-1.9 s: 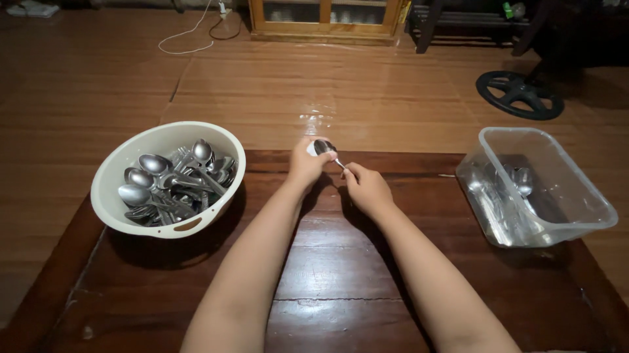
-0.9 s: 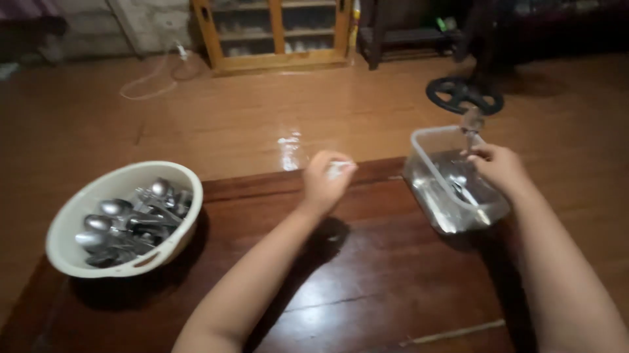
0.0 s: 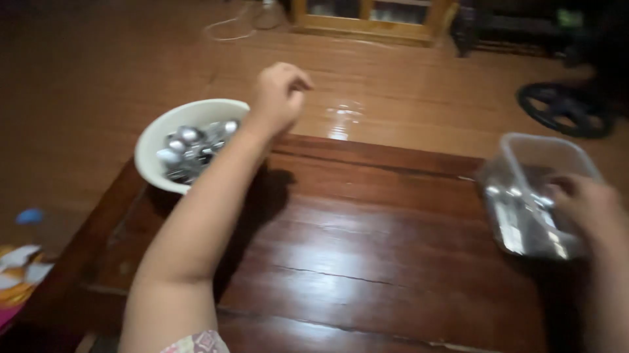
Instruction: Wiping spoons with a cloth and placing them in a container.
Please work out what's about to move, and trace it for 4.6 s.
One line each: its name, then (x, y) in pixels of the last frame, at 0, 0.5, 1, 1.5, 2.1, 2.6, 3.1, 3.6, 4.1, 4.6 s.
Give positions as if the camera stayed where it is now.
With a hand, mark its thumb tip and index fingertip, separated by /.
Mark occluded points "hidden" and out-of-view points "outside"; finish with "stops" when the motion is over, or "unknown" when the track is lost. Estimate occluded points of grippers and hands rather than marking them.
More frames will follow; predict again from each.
metal fork: hidden hidden hidden (402, 120) (382, 148) (385, 150) (383, 144) (372, 148) (382, 139) (352, 125)
white wiping cloth: hidden hidden hidden (288, 97) (356, 142) (338, 134) (353, 144) (344, 137) (354, 137) (361, 148)
left hand: (295, 96)/(308, 91) (211, 140)/(213, 141) (216, 132)/(208, 130) (284, 103)/(283, 84) (351, 140)/(358, 129) (362, 145)/(374, 134) (344, 126)/(352, 124) (357, 144)/(354, 138) (355, 125)/(356, 122) (363, 153)/(368, 144)
right hand: (554, 191)/(557, 182) (300, 150)/(293, 136) (259, 132)/(256, 126) (423, 125)/(424, 120) (400, 146)/(389, 144) (403, 147)/(391, 145) (410, 142)/(399, 140) (397, 143)/(388, 146) (403, 140)/(405, 139) (388, 139)/(369, 135)

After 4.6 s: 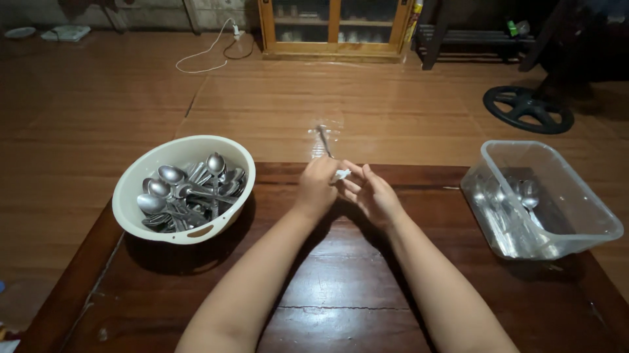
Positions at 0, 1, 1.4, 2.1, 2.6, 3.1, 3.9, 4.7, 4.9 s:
metal fork: (329, 153) (337, 158) (335, 162) (333, 173) (336, 173) (333, 172) (338, 172) (361, 175) (355, 176)
white wiping cloth: (341, 175) (319, 151) (330, 157) (346, 174) (342, 173) (339, 173) (334, 172) (348, 185) (345, 181)
left hand: (343, 179)/(347, 170) (316, 162)/(324, 147) (325, 165)/(329, 152) (339, 171)/(338, 176) (334, 174)/(339, 168) (344, 183)/(349, 160) (329, 174)/(334, 159) (347, 179)/(347, 174) (349, 177)/(348, 174)
right hand: (366, 162)/(347, 159) (373, 174)/(370, 161) (372, 174)/(369, 160) (366, 175)/(369, 165) (365, 174)/(370, 164) (368, 174)/(372, 169) (368, 172)/(371, 165) (382, 166)/(376, 167) (369, 166)/(362, 167)

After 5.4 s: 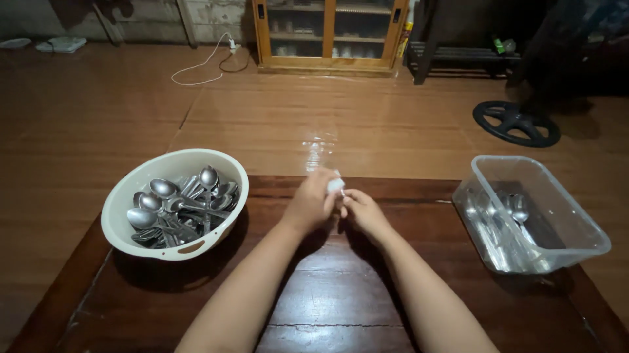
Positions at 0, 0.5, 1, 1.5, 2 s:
metal fork: (343, 195) (338, 199) (333, 200) (370, 185) (545, 139)
white wiping cloth: (335, 184) (316, 182) (314, 176) (294, 171) (304, 169)
left hand: (337, 191)/(337, 180) (305, 172)/(312, 171) (333, 186)/(322, 181) (308, 167)/(301, 167) (310, 173)/(298, 154)
right hand: (346, 196)/(340, 193) (340, 204)/(332, 200) (338, 207)/(330, 198) (373, 193)/(365, 184) (535, 159)/(534, 145)

